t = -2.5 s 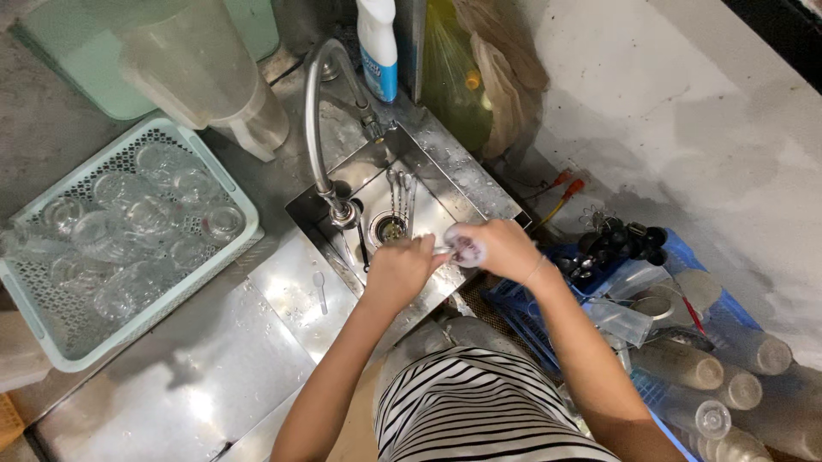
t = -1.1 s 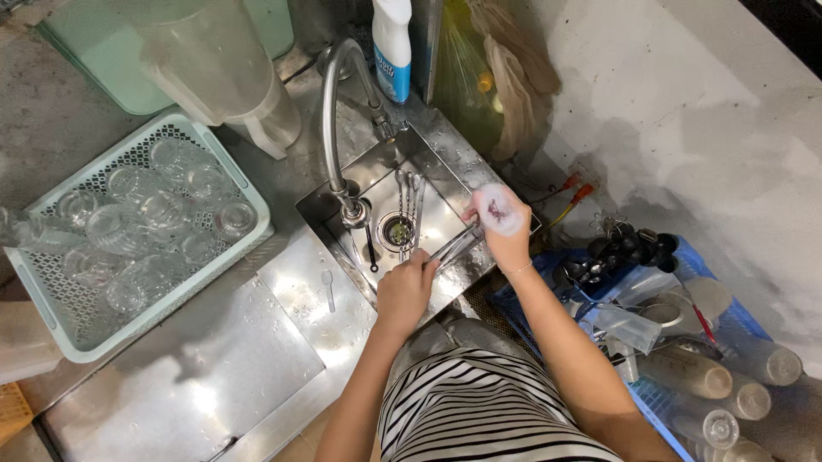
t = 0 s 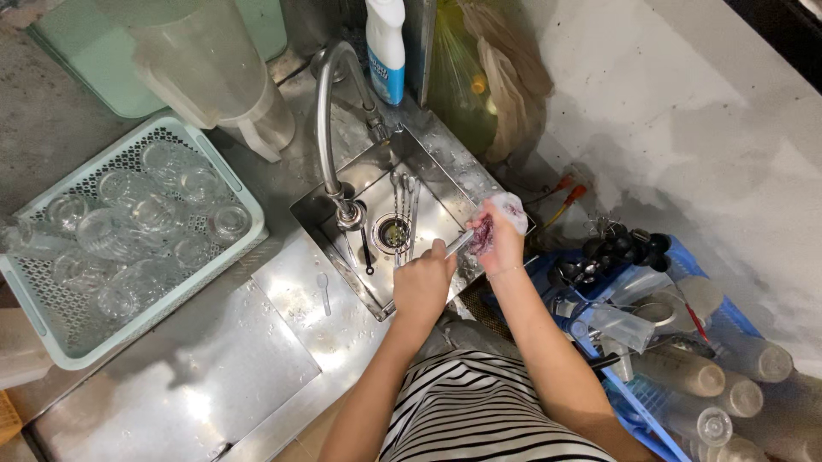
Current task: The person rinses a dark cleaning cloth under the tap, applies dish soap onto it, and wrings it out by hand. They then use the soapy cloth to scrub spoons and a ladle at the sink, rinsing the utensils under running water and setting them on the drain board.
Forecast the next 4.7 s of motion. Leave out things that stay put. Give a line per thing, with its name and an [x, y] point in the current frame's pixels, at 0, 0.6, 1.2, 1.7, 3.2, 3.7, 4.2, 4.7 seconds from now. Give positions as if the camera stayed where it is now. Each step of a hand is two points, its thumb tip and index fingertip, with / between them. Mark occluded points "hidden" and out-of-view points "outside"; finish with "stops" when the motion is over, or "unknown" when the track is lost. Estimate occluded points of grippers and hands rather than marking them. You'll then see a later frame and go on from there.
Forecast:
dark maroon soapy cloth: [493, 223] [477, 242] [497, 210] [483, 224] [467, 287] [462, 276] [472, 264] [476, 255]
metal tongs: [459, 244] [441, 225] [459, 246] [447, 243] [419, 262] [411, 230] stops
long twisted metal bar spoon: hidden hidden hidden hidden hidden hidden [517, 247] [532, 224]
left hand: [453, 259]/[436, 261] [430, 240]/[416, 246] [441, 264]/[424, 262] [436, 255]/[426, 257] [433, 230]/[429, 213] [554, 325]/[557, 321] [457, 228]/[459, 233] [464, 281]/[459, 285]
right hand: [489, 200]/[490, 202] [464, 221]/[460, 223] [483, 205]/[483, 208] [471, 227]/[476, 208] [473, 268]/[463, 275] [472, 269]/[460, 261] [489, 260]/[475, 248] [492, 226]/[486, 229]

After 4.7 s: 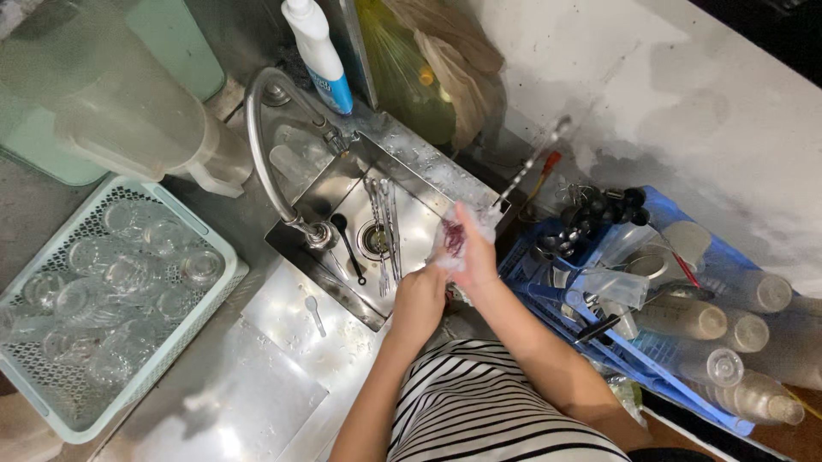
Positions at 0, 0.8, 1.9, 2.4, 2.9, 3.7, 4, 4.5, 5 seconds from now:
dark maroon soapy cloth: [456, 240] [480, 180] [479, 178] [457, 187] [457, 198] [450, 240] [434, 251] [418, 233] [457, 211]
long twisted metal bar spoon: [501, 199] [452, 222] [417, 251] [426, 242] [439, 225] [395, 193] [374, 205] [367, 225] [321, 259]
left hand: [446, 269]/[442, 274] [402, 283]/[407, 290] [359, 317]/[361, 312] [386, 299]/[392, 297] [413, 273]/[415, 282] [420, 185]/[439, 181] [362, 156]/[398, 153] [334, 233]/[366, 229] [321, 240]/[341, 242]
right hand: [465, 209]/[460, 213] [495, 154]/[473, 167] [484, 142]/[473, 162] [455, 151]/[455, 164] [454, 165]/[451, 179] [429, 238]/[425, 231] [421, 250]/[417, 243] [427, 201]/[410, 201] [465, 176]/[454, 180]

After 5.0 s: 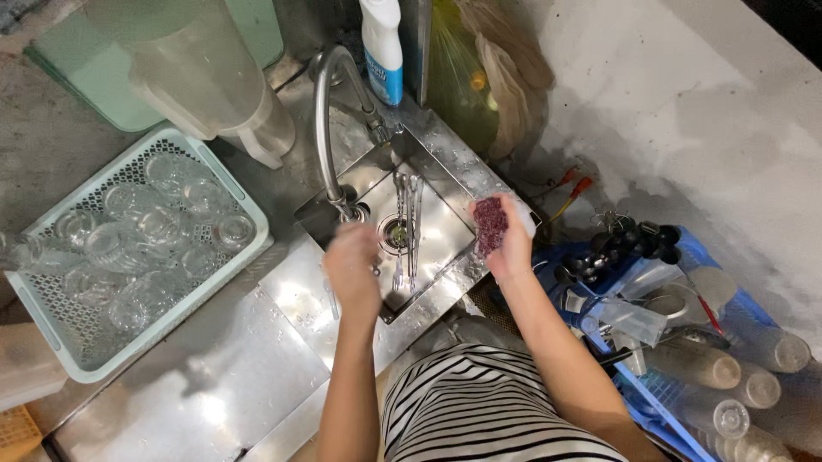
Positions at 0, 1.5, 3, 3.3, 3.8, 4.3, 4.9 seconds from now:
dark maroon soapy cloth: [491, 225] [482, 280] [508, 243] [466, 239] [514, 210] [514, 205] [495, 215]
long twisted metal bar spoon: [360, 250] [406, 249] [435, 233] stops
long twisted metal bar spoon: hidden hidden [437, 225] [470, 223] [474, 242] [475, 242] [482, 224]
left hand: [360, 231]/[377, 235] [419, 219]/[418, 217] [417, 219]/[415, 220] [462, 225]/[465, 219] [432, 273]/[429, 285] [444, 268]/[441, 286] [445, 263]/[441, 262]
right hand: [506, 191]/[493, 194] [484, 279]/[484, 261] [494, 251]/[516, 224] [441, 219]/[443, 207] [537, 171]/[529, 186] [529, 175]/[511, 192] [496, 185]/[492, 187]

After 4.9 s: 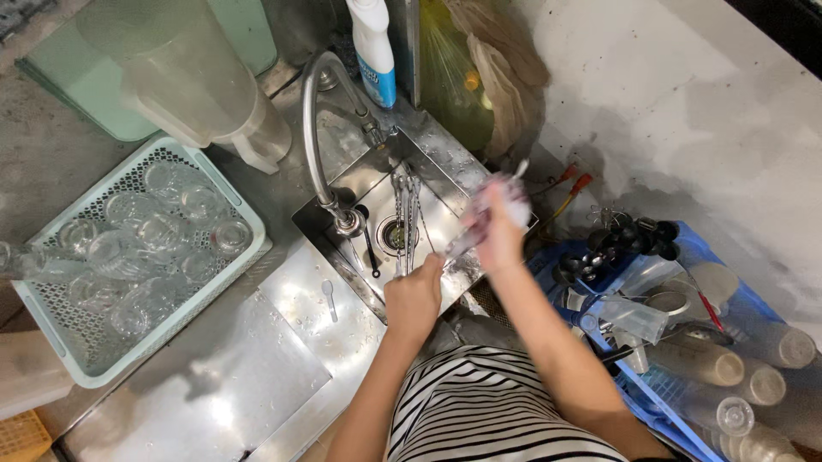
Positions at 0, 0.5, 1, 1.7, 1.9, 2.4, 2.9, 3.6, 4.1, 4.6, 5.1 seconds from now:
dark maroon soapy cloth: [491, 216] [500, 192] [556, 174] [457, 216] [468, 221] [469, 244] [472, 278] [471, 271] [451, 270] [460, 270] [462, 237]
long twisted metal bar spoon: [478, 225] [469, 235] [489, 226] [435, 187] [442, 189] [440, 207] [401, 157] [404, 240] hidden hidden hidden
black plastic measuring scoop: hidden hidden hidden hidden hidden hidden hidden hidden hidden [573, 276] [448, 225]
left hand: [441, 264]/[437, 264] [436, 266]/[440, 283] [415, 281]/[422, 290] [453, 257]/[449, 264] [456, 269]/[453, 258] [440, 212]/[453, 216] [399, 134]/[405, 141] [406, 229]/[406, 225] [558, 275]/[560, 267] [579, 274]/[568, 269] [456, 223]/[445, 221]
right hand: [491, 186]/[487, 187] [507, 171]/[499, 172] [577, 142]/[558, 150] [447, 211]/[446, 203] [453, 219]/[449, 210] [453, 247]/[449, 243] [455, 279]/[453, 275] [467, 267]/[465, 256] [460, 270]/[449, 263] [465, 278]/[462, 264] [443, 249]/[468, 213]

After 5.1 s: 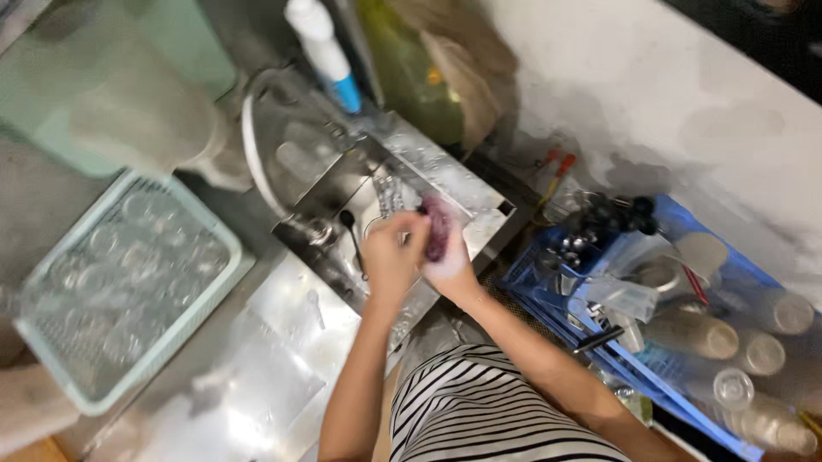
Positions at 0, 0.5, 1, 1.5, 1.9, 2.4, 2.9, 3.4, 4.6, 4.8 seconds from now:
dark maroon soapy cloth: [437, 231] [455, 218] [433, 228] [442, 197] [444, 209] [414, 218] [421, 242] [426, 245] [437, 224] [440, 217]
black plastic measuring scoop: [417, 221] [433, 221] [411, 248] [412, 224] [414, 233] [411, 193] [389, 214] [388, 212] [411, 250] [413, 244]
left hand: [424, 218]/[415, 217] [413, 251]/[415, 257] [395, 264]/[394, 262] [401, 248]/[398, 251] [400, 254]/[394, 257] [414, 245]/[418, 241] [381, 194]/[406, 194] [374, 196]/[399, 204] [394, 263]/[397, 262] [398, 265]/[398, 262]
right hand: [419, 245]/[440, 206] [443, 200]/[444, 192] [431, 239]/[414, 230] [433, 202]/[421, 193] [429, 214]/[427, 215] [410, 228]/[407, 219] [416, 255]/[408, 248] [420, 258]/[413, 252] [434, 239]/[424, 235] [428, 225]/[424, 221]

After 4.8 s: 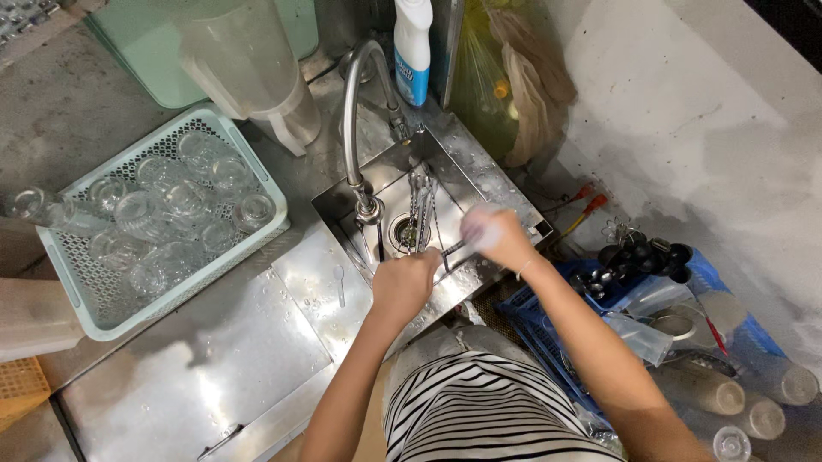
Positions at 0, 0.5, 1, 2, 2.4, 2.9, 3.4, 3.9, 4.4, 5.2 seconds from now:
dark maroon soapy cloth: [479, 228] [484, 219] [481, 225] [482, 287] [489, 287] [513, 278] [515, 220] [492, 222] [473, 240] [502, 202]
black plastic measuring scoop: [453, 248] [459, 243] [455, 237] [398, 229] stops
black plastic measuring scoop: hidden hidden hidden hidden [568, 310] [479, 229] [492, 213] [475, 215] [452, 261] [474, 238]
left hand: [431, 266]/[430, 263] [441, 266]/[441, 262] [433, 262]/[430, 264] [469, 237]/[480, 227] [554, 312]/[554, 312] [467, 226]/[459, 240] [458, 245]/[450, 225] [449, 250]/[446, 252] [436, 265]/[435, 258] [459, 256]/[458, 254]
right hand: [466, 234]/[462, 229] [473, 217]/[464, 193] [460, 221]/[458, 209] [483, 284]/[485, 265] [501, 288]/[495, 284] [499, 279]/[512, 254] [507, 216]/[509, 195] [489, 227]/[496, 195] [470, 263]/[453, 247] [518, 203]/[488, 183]

